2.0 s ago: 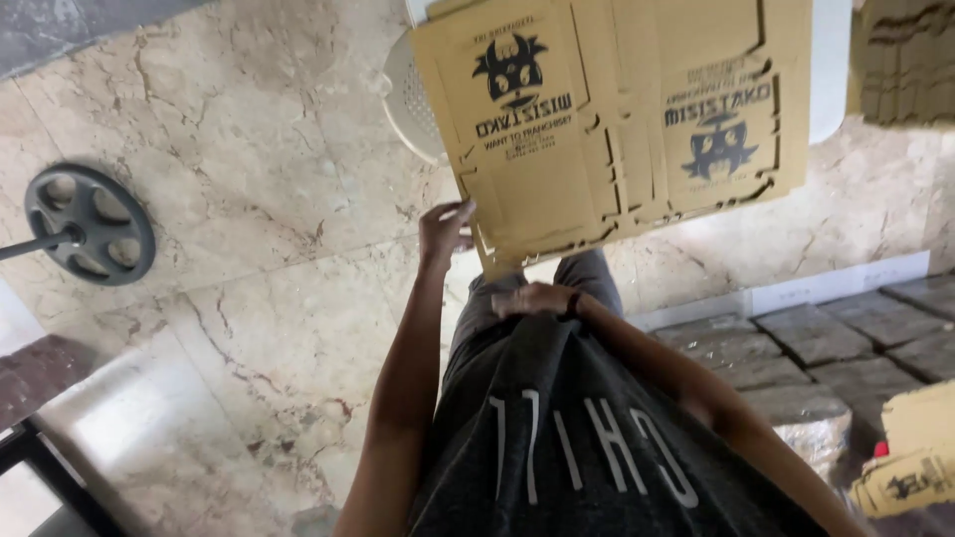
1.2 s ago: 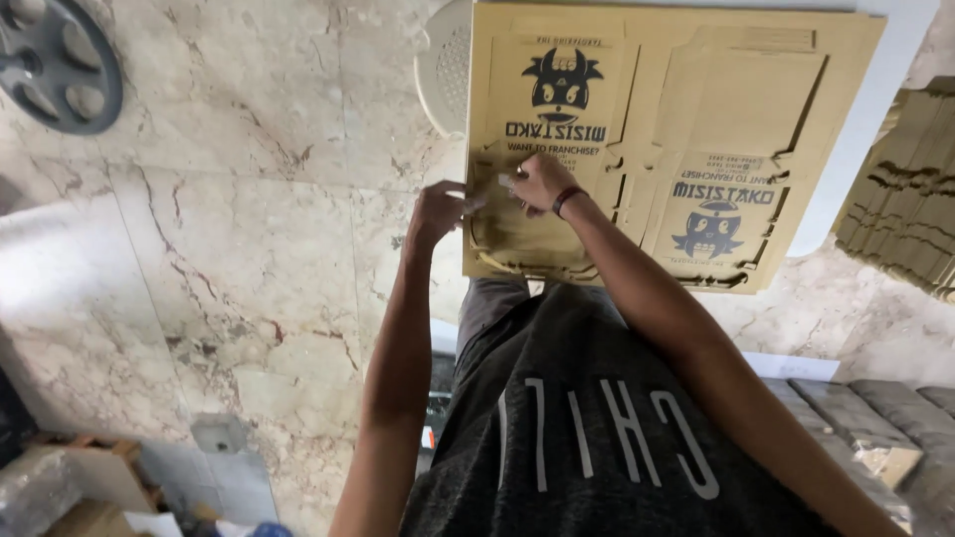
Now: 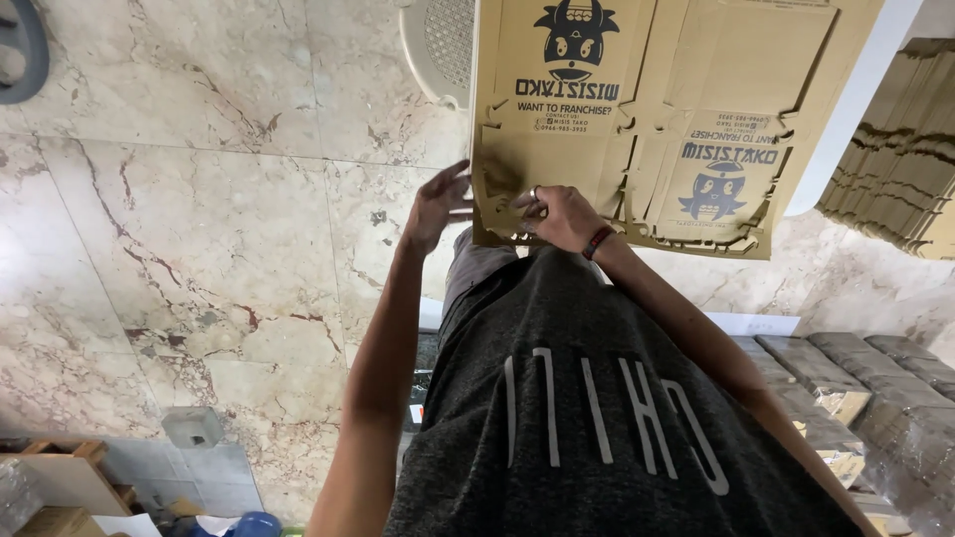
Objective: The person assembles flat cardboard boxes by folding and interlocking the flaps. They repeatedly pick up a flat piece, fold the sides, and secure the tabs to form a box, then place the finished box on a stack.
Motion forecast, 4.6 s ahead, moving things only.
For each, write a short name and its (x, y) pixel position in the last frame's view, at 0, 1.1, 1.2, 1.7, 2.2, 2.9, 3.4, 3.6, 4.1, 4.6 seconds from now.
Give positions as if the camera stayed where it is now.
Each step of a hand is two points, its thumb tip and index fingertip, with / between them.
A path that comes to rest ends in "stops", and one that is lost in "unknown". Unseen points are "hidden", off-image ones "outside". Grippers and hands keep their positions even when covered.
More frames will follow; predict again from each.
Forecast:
left hand: (466, 179)/(468, 160) (492, 122)/(479, 130) (491, 130)/(479, 130) (493, 143)/(487, 149) (500, 136)/(491, 140) (506, 161)/(480, 133) (492, 151)/(493, 82) (505, 149)/(495, 81) (484, 124)/(505, 70) (493, 116)/(501, 92)
right hand: (515, 227)/(514, 206) (512, 108)/(543, 148) (515, 115)/(542, 155) (525, 122)/(551, 150) (513, 117)/(535, 153) (628, 236)/(625, 210) (632, 243)/(622, 226) (630, 244)/(617, 217) (616, 234)/(611, 225) (631, 253)/(621, 231)

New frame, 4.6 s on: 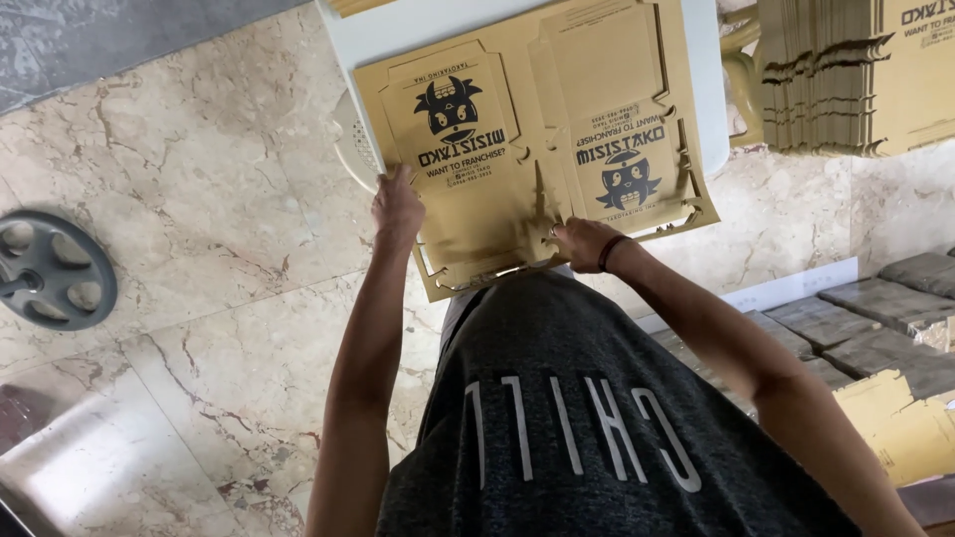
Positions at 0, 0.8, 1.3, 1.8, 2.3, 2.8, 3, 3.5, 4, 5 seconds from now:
die-cut cardboard waste frame: (537, 146) (553, 137) (540, 136) (545, 137) (541, 147) (564, 139) (572, 128) (541, 139) (545, 135) (552, 140)
left hand: (414, 195)/(413, 174) (410, 183)/(413, 152) (416, 188)/(420, 165) (422, 186)/(429, 162) (423, 187)/(430, 162) (422, 186)/(433, 163) (422, 183)/(431, 160) (418, 186)/(424, 165) (415, 187)/(423, 166) (405, 176)/(410, 169)
right hand: (576, 259)/(562, 243) (607, 263)/(591, 228) (572, 260)/(566, 240) (739, 190)/(732, 204) (692, 221)/(703, 221) (760, 215)/(782, 210) (789, 217)/(815, 210) (713, 201)/(720, 204) (682, 164)/(710, 150) (714, 96)/(704, 83)

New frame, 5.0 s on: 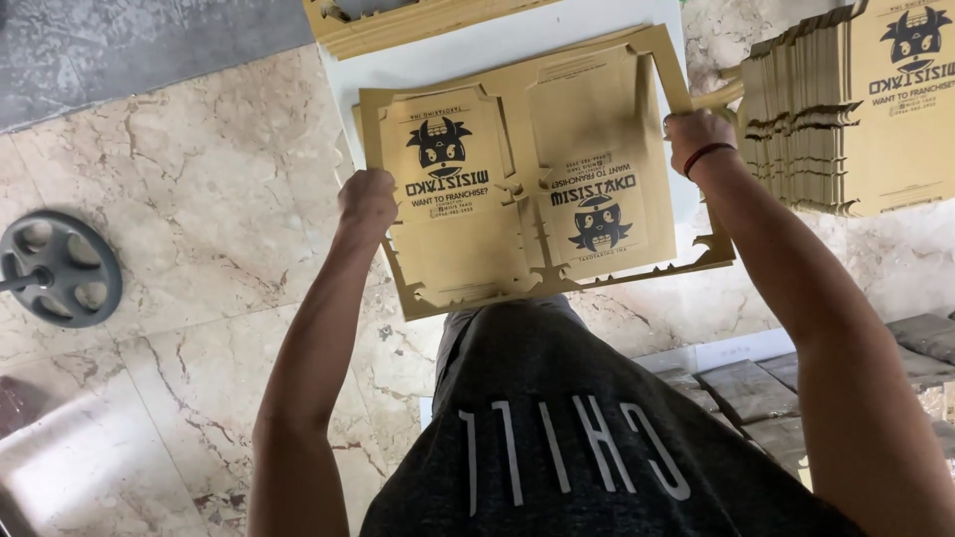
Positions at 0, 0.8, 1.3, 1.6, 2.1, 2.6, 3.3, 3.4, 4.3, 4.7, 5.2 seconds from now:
die-cut cardboard waste frame: (522, 179) (525, 192) (529, 204) (518, 190) outside outside outside outside outside stops
printed flat cardboard box blank: (451, 197) (451, 197) (451, 197) (451, 197) (451, 197) (451, 197) (451, 197) (451, 197) (439, 199) (444, 254) (603, 185)
left hand: (380, 203)/(386, 197) (392, 223)/(401, 213) (399, 223)/(408, 215) (354, 193)/(373, 182) outside outside outside outside (431, 154)/(422, 93) (397, 181)/(402, 160) (504, 128)/(504, 88)
right hand: (678, 148)/(669, 135) (671, 184)/(665, 162) (689, 181)/(687, 171) (736, 136)/(733, 137) outside outside outside outside (524, 286)/(525, 280) (522, 300)/(528, 312) (639, 239)/(639, 230)

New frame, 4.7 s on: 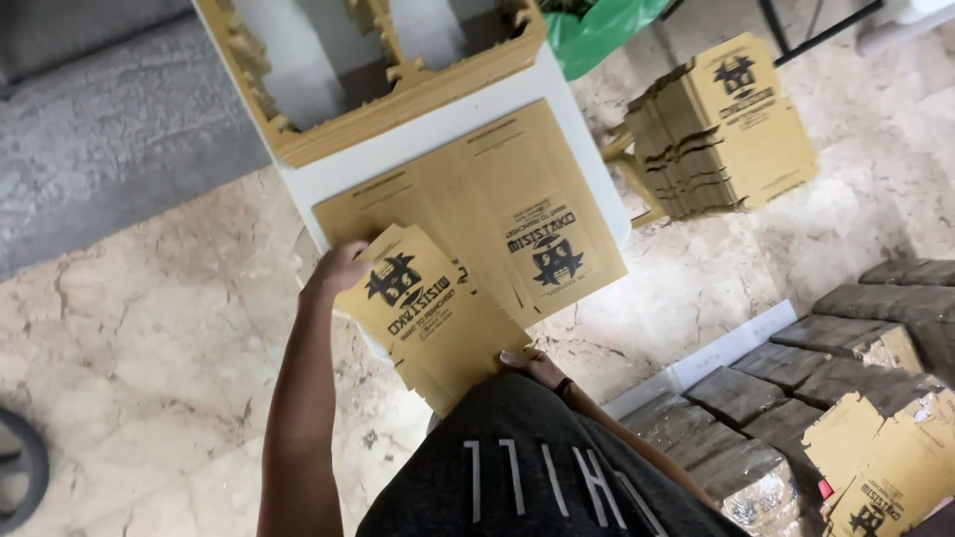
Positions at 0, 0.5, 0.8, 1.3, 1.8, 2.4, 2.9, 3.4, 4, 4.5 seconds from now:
printed flat cardboard box blank: (433, 318) (542, 222) (670, 175) (750, 113) (759, 124) stops
printed cardboard sheet with two logos: (470, 239) (470, 239) (470, 239) (470, 239) (444, 257) (460, 231) (467, 213) stops
left hand: (372, 265)/(372, 247) (464, 193)/(456, 163) (602, 128)/(598, 98) (609, 178)/(593, 145) (407, 342)/(370, 356) (390, 352)/(377, 351) (553, 268)/(539, 219) (567, 268)/(575, 210) (571, 262)/(576, 207) (557, 255)/(574, 209)
right hand: (514, 347)/(522, 357) (600, 263)/(598, 256) (732, 205)/(726, 214) (780, 154)/(788, 166) (654, 251)/(648, 248) (603, 258)/(607, 261) (582, 274)/(587, 279) (581, 272)/(590, 283) (587, 263)/(589, 283) (581, 272)/(584, 284)

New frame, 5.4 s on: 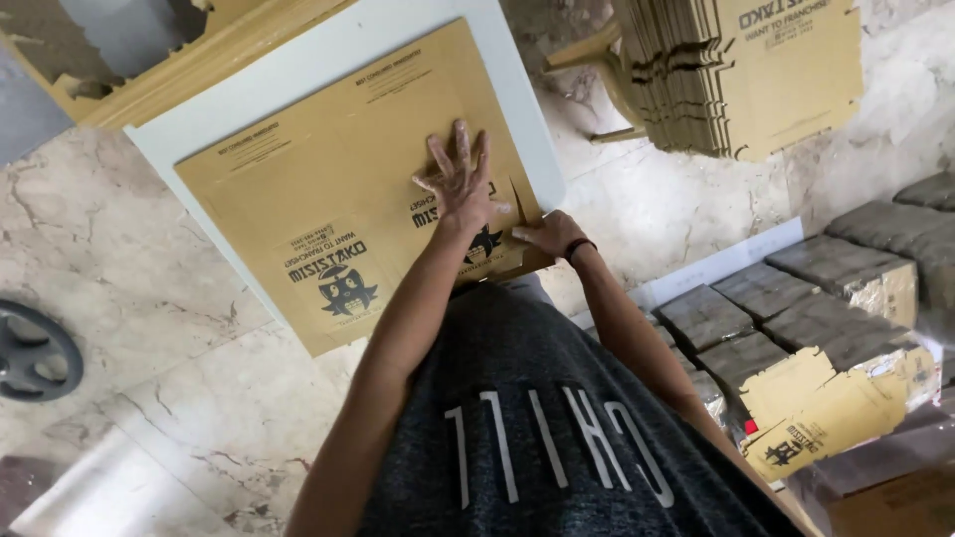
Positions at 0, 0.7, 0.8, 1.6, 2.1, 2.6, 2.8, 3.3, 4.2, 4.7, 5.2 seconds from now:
printed cardboard sheet with two logos: (370, 182) (367, 191) (364, 183) (367, 191) (363, 177) (371, 185) (369, 204) (365, 201) (357, 192) (360, 185) (364, 192)
left hand: (509, 209)/(481, 134) (501, 134)/(435, 79) (497, 139)/(429, 82) (492, 163)/(440, 98) (469, 163)/(441, 92) (464, 165)/(443, 98) (458, 151)/(441, 100) (468, 167)/(463, 108) (453, 110)/(466, 80) (461, 53)/(456, 39) (470, 77)/(467, 54)
right hand: (504, 234)/(538, 236) (501, 164)/(500, 189) (496, 161)/(499, 192) (504, 155)/(507, 189) (500, 141)/(493, 176) (507, 148)/(495, 163) (511, 168)/(505, 149) (478, 127)/(509, 151) (494, 85)/(501, 106) (450, 67)/(468, 85) (453, 59)/(459, 93)

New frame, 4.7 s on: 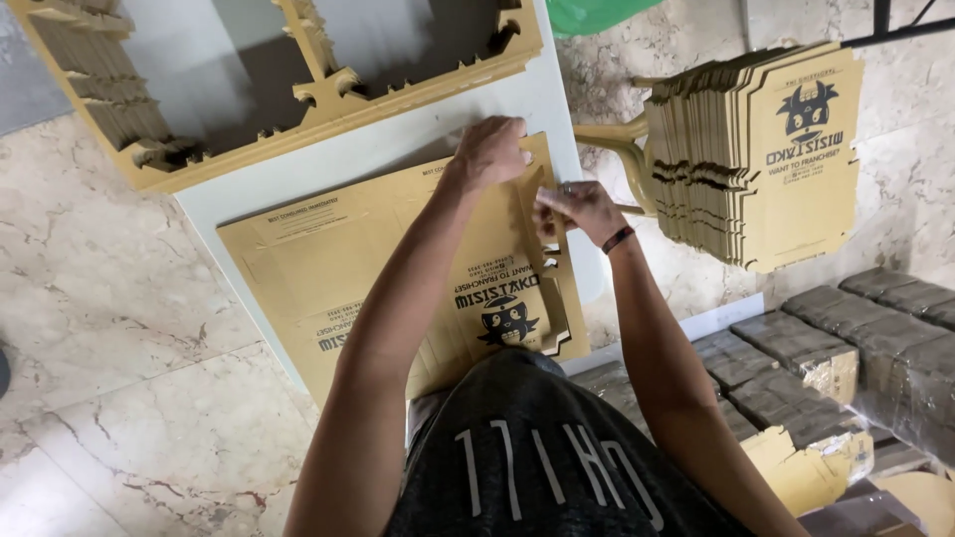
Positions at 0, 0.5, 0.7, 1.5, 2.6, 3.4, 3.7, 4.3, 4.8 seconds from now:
printed cardboard sheet with two logos: (415, 276) (414, 280) (408, 278) (407, 270) (422, 285) (428, 277) (433, 277) (431, 288) (408, 297)
left hand: (524, 161)/(519, 145) (529, 183)/(527, 160) (520, 171)/(526, 160) (518, 182)/(525, 128) (449, 257)/(481, 203) (392, 388)/(403, 333) (403, 372)/(410, 316) (392, 378)/(401, 316) (377, 381)/(369, 324)
right hand: (532, 193)/(545, 211) (527, 177)/(526, 205) (537, 171)/(534, 200) (519, 170)/(538, 193) (538, 148)/(548, 148) (411, 385)/(423, 384) (405, 382)/(419, 388) (360, 412)/(365, 417) (338, 438)/(341, 434)

